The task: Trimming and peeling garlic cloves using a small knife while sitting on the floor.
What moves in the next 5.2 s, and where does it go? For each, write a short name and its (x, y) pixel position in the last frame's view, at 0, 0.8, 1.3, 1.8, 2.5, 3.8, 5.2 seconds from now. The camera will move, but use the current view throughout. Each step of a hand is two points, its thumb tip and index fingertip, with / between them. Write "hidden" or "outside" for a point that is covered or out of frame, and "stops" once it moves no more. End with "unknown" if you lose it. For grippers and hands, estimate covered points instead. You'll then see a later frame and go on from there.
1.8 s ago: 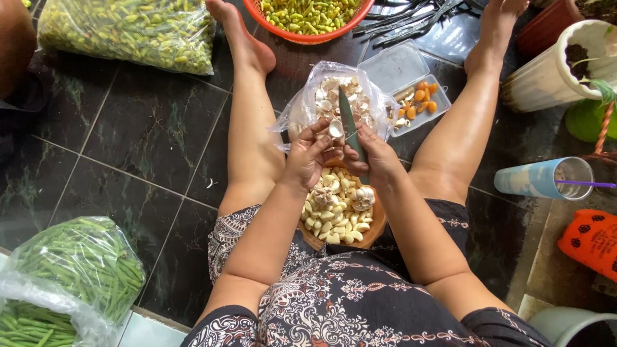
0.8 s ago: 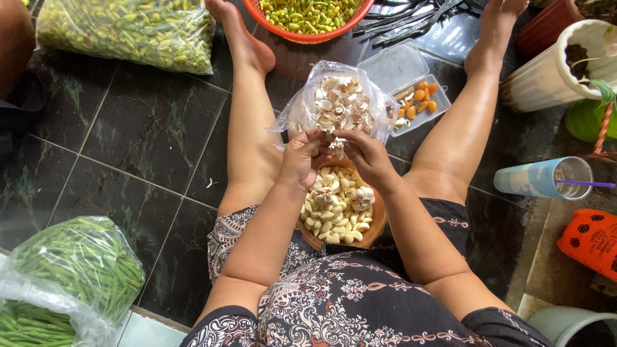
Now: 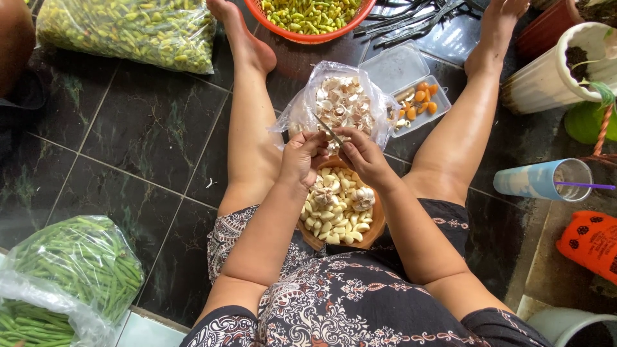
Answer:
small green-handled knife: (337, 140) (340, 142) (340, 141) (340, 141) (338, 137) (339, 142) (362, 118)
left hand: (322, 131)/(317, 137) (327, 137)/(320, 137) (330, 143)/(326, 138) (326, 141)/(320, 134) (332, 141)/(324, 133) (333, 141)/(321, 131) (310, 129)/(320, 131)
right hand: (346, 142)/(333, 133) (349, 147)/(337, 134) (353, 137)/(344, 125) (351, 143)/(338, 134) (348, 147)/(338, 136) (347, 145)/(336, 137) (372, 125)/(358, 113)

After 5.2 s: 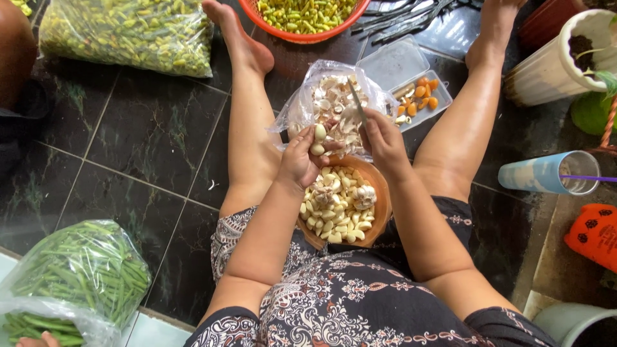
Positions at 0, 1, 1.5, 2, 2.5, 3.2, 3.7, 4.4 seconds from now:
small green-handled knife: (362, 114) (360, 103) (364, 103) (356, 163) (358, 165) (347, 169) (347, 169) (346, 180)
partial garlic bulb: (324, 197) (324, 197) (323, 187) (335, 196) (335, 193) (335, 189) (335, 187) (330, 181)
left hand: (310, 126)/(320, 128) (319, 185)/(316, 172) (318, 197)/(321, 179) (336, 205)/(335, 196) (337, 209)/(343, 190) (347, 195)/(341, 184) (344, 194)/(342, 176) (332, 192)/(328, 161)
right hand: (372, 120)/(358, 109) (356, 114)/(367, 113) (352, 125)/(368, 123) (347, 173)/(347, 159) (351, 176)/(352, 164) (342, 190)/(340, 167) (348, 187)/(347, 166) (334, 191)/(335, 161)

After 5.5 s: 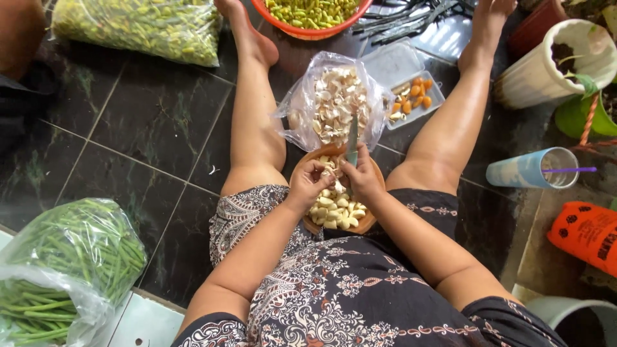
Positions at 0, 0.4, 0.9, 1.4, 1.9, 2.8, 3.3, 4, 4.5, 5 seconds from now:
small green-handled knife: (352, 149) (364, 147) (364, 139) (367, 128) (356, 135) (350, 135) stops
small garlic clove: (331, 173) (324, 173) (333, 162) (341, 138) (335, 132) (340, 133) (341, 135) (342, 135) (341, 137) (343, 141)
left hand: (333, 173)/(325, 167) (333, 172)/(323, 165) (343, 168)/(338, 150) (343, 144)/(344, 135) (337, 126)/(336, 123) (340, 132)/(339, 133) (340, 132)/(338, 134) (341, 136)/(339, 140) (338, 136)/(339, 140) (346, 143)/(345, 149)
right hand: (342, 160)/(349, 146) (344, 160)/(356, 149) (345, 154)/(356, 134) (348, 135)/(356, 122) (365, 141)/(360, 118) (359, 144)/(348, 130) (361, 144)/(348, 133) (359, 143)/(348, 136) (355, 143)/(346, 139) (358, 141)/(350, 141)

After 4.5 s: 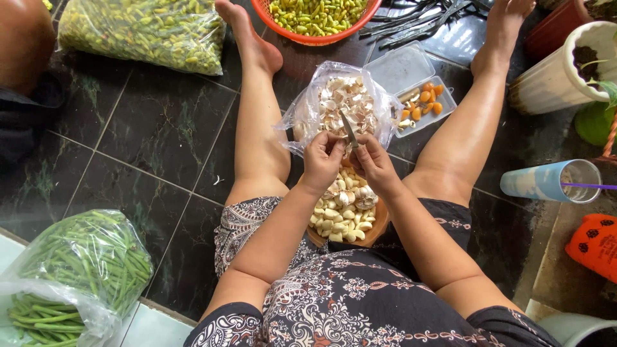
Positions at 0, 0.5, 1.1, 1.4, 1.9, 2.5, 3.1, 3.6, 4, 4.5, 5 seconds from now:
small green-handled knife: (352, 138) (354, 137) (354, 138) (348, 142) (348, 141) (350, 128) (348, 128) (350, 132) (356, 123) (345, 137) (344, 135)
small garlic clove: (346, 141) (348, 144) (343, 143) (341, 144) (342, 146) (332, 138) (334, 138) (339, 135) (336, 136) stops
left hand: (343, 140)/(344, 143) (350, 146)/(350, 152) (340, 132)/(341, 135) (342, 138)/(342, 138) (340, 151)/(340, 143) (332, 140)/(328, 127) (334, 142)/(331, 130) (338, 141)/(337, 130) (338, 141)/(333, 134) (337, 136)/(331, 129) (335, 135)/(330, 128)
right hand: (360, 146)/(351, 142) (363, 144)/(355, 145) (365, 142)/(360, 144) (359, 145)/(353, 146) (356, 144)/(350, 142) (358, 134)/(353, 122) (357, 134)/(347, 123) (360, 137)/(350, 130) (364, 129)/(359, 121) (356, 140)/(343, 130) (355, 138)/(343, 129)

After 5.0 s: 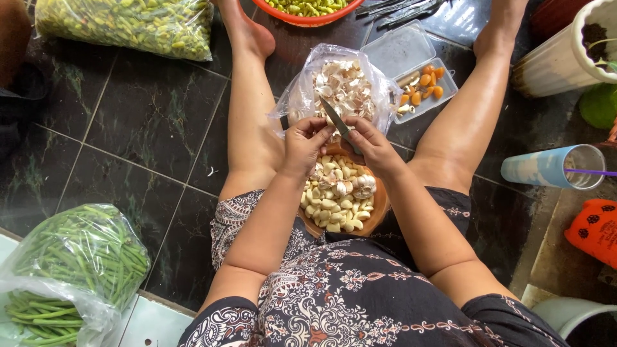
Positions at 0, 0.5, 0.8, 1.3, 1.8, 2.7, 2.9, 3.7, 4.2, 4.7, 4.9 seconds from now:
small green-handled knife: (341, 127) (345, 120) (345, 124) (342, 124) (340, 130) (341, 129) (343, 128) (349, 115) (346, 129) stops
left hand: (332, 127)/(327, 120) (332, 127)/(330, 120) (333, 127)/(328, 121) (335, 131)/(331, 124) (330, 127)/(327, 120) (339, 130)/(332, 121) (341, 129)/(334, 123) (335, 133)/(332, 126) (338, 136)/(335, 131) (329, 130)/(334, 122) (330, 129)/(331, 125)
right hand: (353, 130)/(340, 120) (355, 127)/(344, 117) (356, 130)/(349, 118) (353, 130)/(343, 120) (350, 134)/(338, 122) (352, 133)/(342, 119) (354, 131)/(341, 121) (358, 127)/(349, 115) (358, 130)/(347, 128) stops

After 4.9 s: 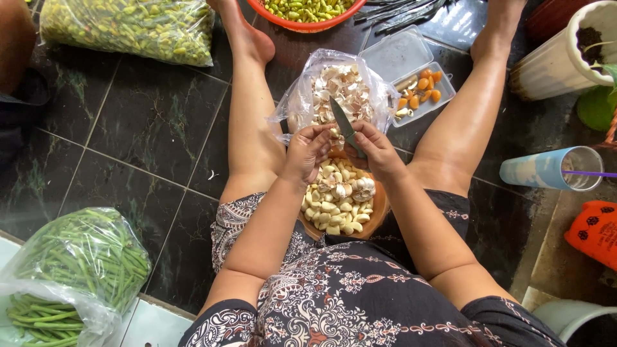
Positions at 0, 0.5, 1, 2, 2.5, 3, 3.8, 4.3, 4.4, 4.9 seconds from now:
small green-handled knife: (346, 129) (348, 128) (345, 134) (352, 141) (345, 127) (338, 126) (340, 127) (351, 119) (356, 117) (357, 115)
small garlic clove: (334, 133) (333, 137) (332, 147) (319, 153) hidden hidden hidden hidden hidden hidden
left hand: (329, 131)/(330, 127) (332, 142)/(331, 126) (330, 139)/(332, 131) (320, 136)/(324, 136) (328, 129)/(325, 128) (330, 125)/(326, 126) (328, 126)/(325, 124) (321, 136)/(329, 140) (323, 147)/(330, 149) (332, 178)/(341, 151)
right hand: (358, 133)/(348, 130) (361, 133)/(350, 129) (358, 138)/(347, 137) (362, 141)/(353, 139) (355, 131)/(344, 118) (349, 133)/(339, 120) (350, 132)/(339, 122) (361, 127)/(353, 114) (366, 124)/(358, 113) (366, 122)/(357, 113)

